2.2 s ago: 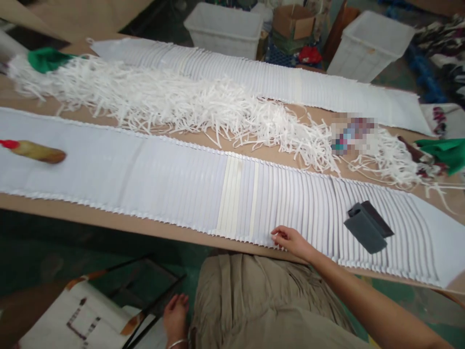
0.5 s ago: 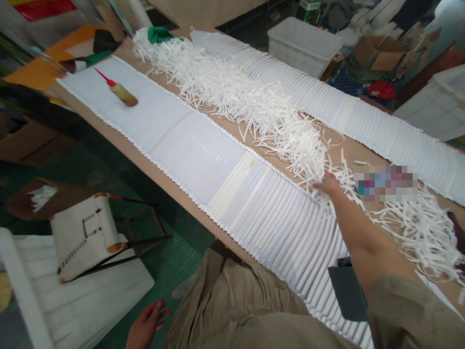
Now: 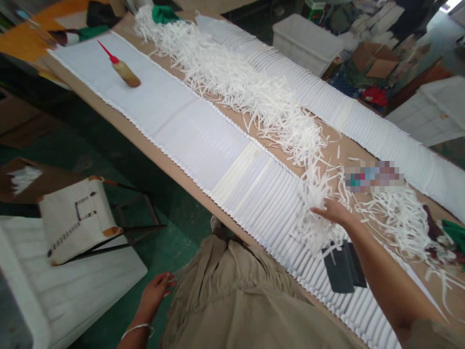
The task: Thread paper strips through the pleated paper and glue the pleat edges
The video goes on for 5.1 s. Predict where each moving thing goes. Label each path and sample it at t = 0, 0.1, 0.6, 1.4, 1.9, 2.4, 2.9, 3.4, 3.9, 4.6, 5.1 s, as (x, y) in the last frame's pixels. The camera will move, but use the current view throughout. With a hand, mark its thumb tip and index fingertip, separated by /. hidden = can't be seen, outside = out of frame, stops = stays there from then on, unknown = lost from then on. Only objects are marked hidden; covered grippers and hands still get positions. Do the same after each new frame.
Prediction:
white paper strip: hidden hidden (301, 202) (267, 231) (261, 224) (266, 199) (267, 189) (265, 186) (262, 187) (261, 188) hidden
left hand: (168, 273)/(171, 275) (166, 265)/(167, 266) (200, 241)/(199, 238) (257, 231)/(259, 235) (238, 241)/(238, 246) (243, 226)/(243, 233) (243, 219)/(244, 222) (243, 217)/(243, 222) (242, 216)/(243, 221) (242, 216)/(242, 221) (275, 214)/(273, 207)
right hand: (315, 208)/(321, 203) (315, 213)/(323, 208) (297, 192)/(300, 192) (276, 228)/(278, 232) (283, 212)/(286, 215) (284, 176)/(289, 178) (287, 167)/(288, 168) (284, 165)/(286, 165) (280, 164)/(283, 165) (280, 165)/(281, 166) (280, 205)/(282, 207)

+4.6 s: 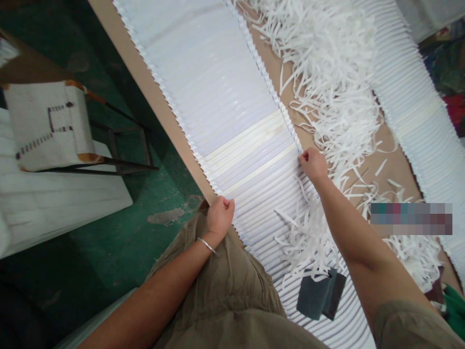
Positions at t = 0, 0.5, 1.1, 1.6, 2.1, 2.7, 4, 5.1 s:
white paper strip: hidden (278, 211) (265, 204) (267, 177) (264, 173) (264, 173) hidden hidden
white paper strip: hidden hidden hidden hidden hidden hidden (267, 223) (261, 191)
left hand: (231, 202)/(228, 209) (271, 223)/(273, 212) (232, 215)/(225, 220) (233, 197)/(228, 204) (231, 195)/(228, 200) (230, 197)/(229, 203) (263, 224)/(263, 231) (221, 202)/(220, 208)
right hand: (302, 158)/(303, 160) (282, 211)/(283, 214) (301, 196)/(306, 200) (301, 156)/(305, 158) (299, 150)/(300, 153) (296, 152)/(298, 153) (265, 226)/(270, 228) (302, 184)/(305, 189)

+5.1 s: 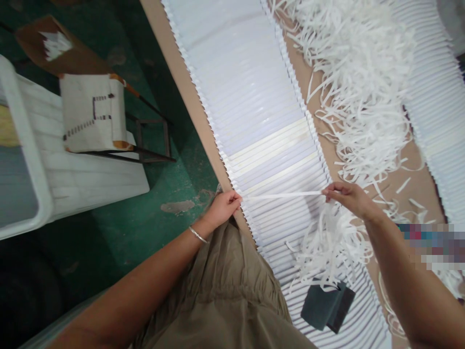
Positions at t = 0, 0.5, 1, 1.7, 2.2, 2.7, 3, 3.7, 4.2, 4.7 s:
white paper strip: (282, 195) (294, 190) (303, 221) (287, 175) (286, 175) (282, 173) (281, 172) (281, 176) hidden hidden
white paper strip: hidden hidden hidden hidden hidden hidden hidden hidden (295, 217) (278, 239)
left hand: (242, 201)/(240, 206) (247, 195)/(246, 200) (253, 220)/(248, 227) (246, 193)/(246, 197) (246, 194)/(245, 198) (246, 192)/(245, 197) (246, 191)/(244, 196) (248, 193)/(245, 197) (282, 224)/(292, 220) (260, 231)/(258, 234)
right hand: (323, 193)/(324, 198) (348, 197)/(345, 196) (360, 222)/(357, 224) (324, 159)/(328, 162) (321, 156)/(324, 158) (318, 154)/(321, 157) (316, 154)/(318, 156) (319, 190)/(330, 199) (296, 225)/(297, 227) (297, 246)/(299, 251)

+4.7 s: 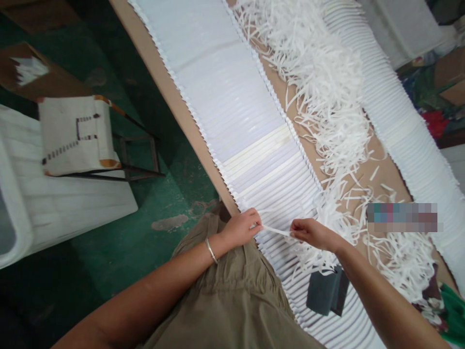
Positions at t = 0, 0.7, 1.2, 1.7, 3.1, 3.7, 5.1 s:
white paper strip: (276, 231) (262, 204) (272, 178) (273, 170) (270, 172) hidden hidden
white paper strip: hidden hidden hidden hidden hidden (290, 214) (270, 167)
left hand: (259, 226)/(258, 229) (242, 209)/(241, 214) (238, 193)/(237, 199) (239, 189)/(238, 195) (236, 190)/(233, 194) (285, 214)/(289, 218) (237, 186)/(236, 191)
right hand: (294, 235)/(296, 240) (283, 202)/(284, 207) (302, 165)/(307, 169) (303, 152)/(303, 153) (302, 156)/(306, 161) (292, 216)/(297, 224) (300, 149)/(303, 150)

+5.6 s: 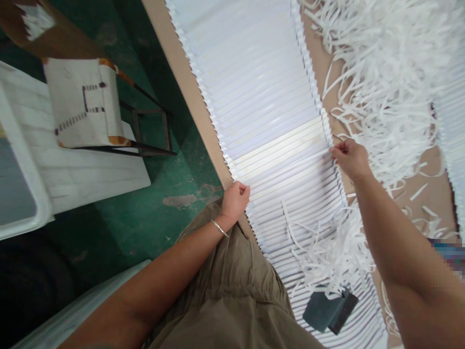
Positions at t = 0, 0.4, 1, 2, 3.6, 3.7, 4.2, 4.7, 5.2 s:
white paper strip: hidden hidden hidden (283, 230) (289, 162) (288, 162) (284, 163) (285, 164) hidden
left hand: (248, 188)/(246, 194) (249, 188)/(246, 193) (248, 188)/(244, 190) (272, 234)/(268, 237) (245, 185)/(244, 189) (245, 185)/(244, 189) (246, 184)/(244, 189) (244, 185)/(242, 185) (274, 218)/(279, 215)
right hand: (331, 150)/(334, 151) (330, 146)/(332, 147) (327, 146)/(328, 147) (295, 229)/(297, 236) (330, 143)/(332, 146) (329, 143)/(332, 145) (324, 142)/(327, 145) (327, 145)/(329, 146) (279, 219)/(278, 221)

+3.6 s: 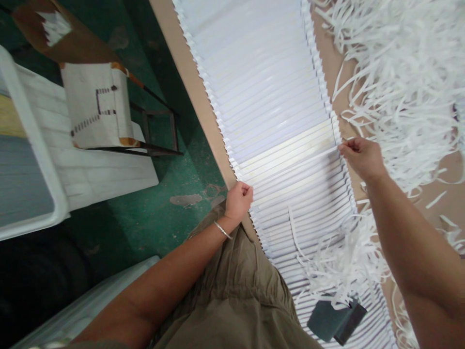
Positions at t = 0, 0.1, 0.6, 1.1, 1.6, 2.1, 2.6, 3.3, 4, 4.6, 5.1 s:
white paper strip: hidden hidden hidden hidden (286, 217) (276, 212) (292, 181) (295, 162) (290, 162) (287, 163) hidden
left hand: (251, 189)/(250, 194) (251, 189)/(250, 194) (251, 188)/(249, 193) (250, 189)/(247, 189) (280, 224)/(285, 222) (248, 207)/(247, 220) (246, 194)/(245, 199) (248, 184)/(247, 187) (248, 182)/(247, 187) (249, 182)/(247, 186) (247, 195)/(247, 189)
right hand: (340, 148)/(341, 151) (339, 148)/(341, 150) (333, 147)/(336, 149) (336, 150)/(338, 151) (285, 226)/(284, 227) (305, 220)/(302, 223) (340, 171)/(342, 175) (341, 146)/(343, 147) (333, 141)/(336, 144) (328, 141)/(330, 143) (322, 223)/(335, 232)

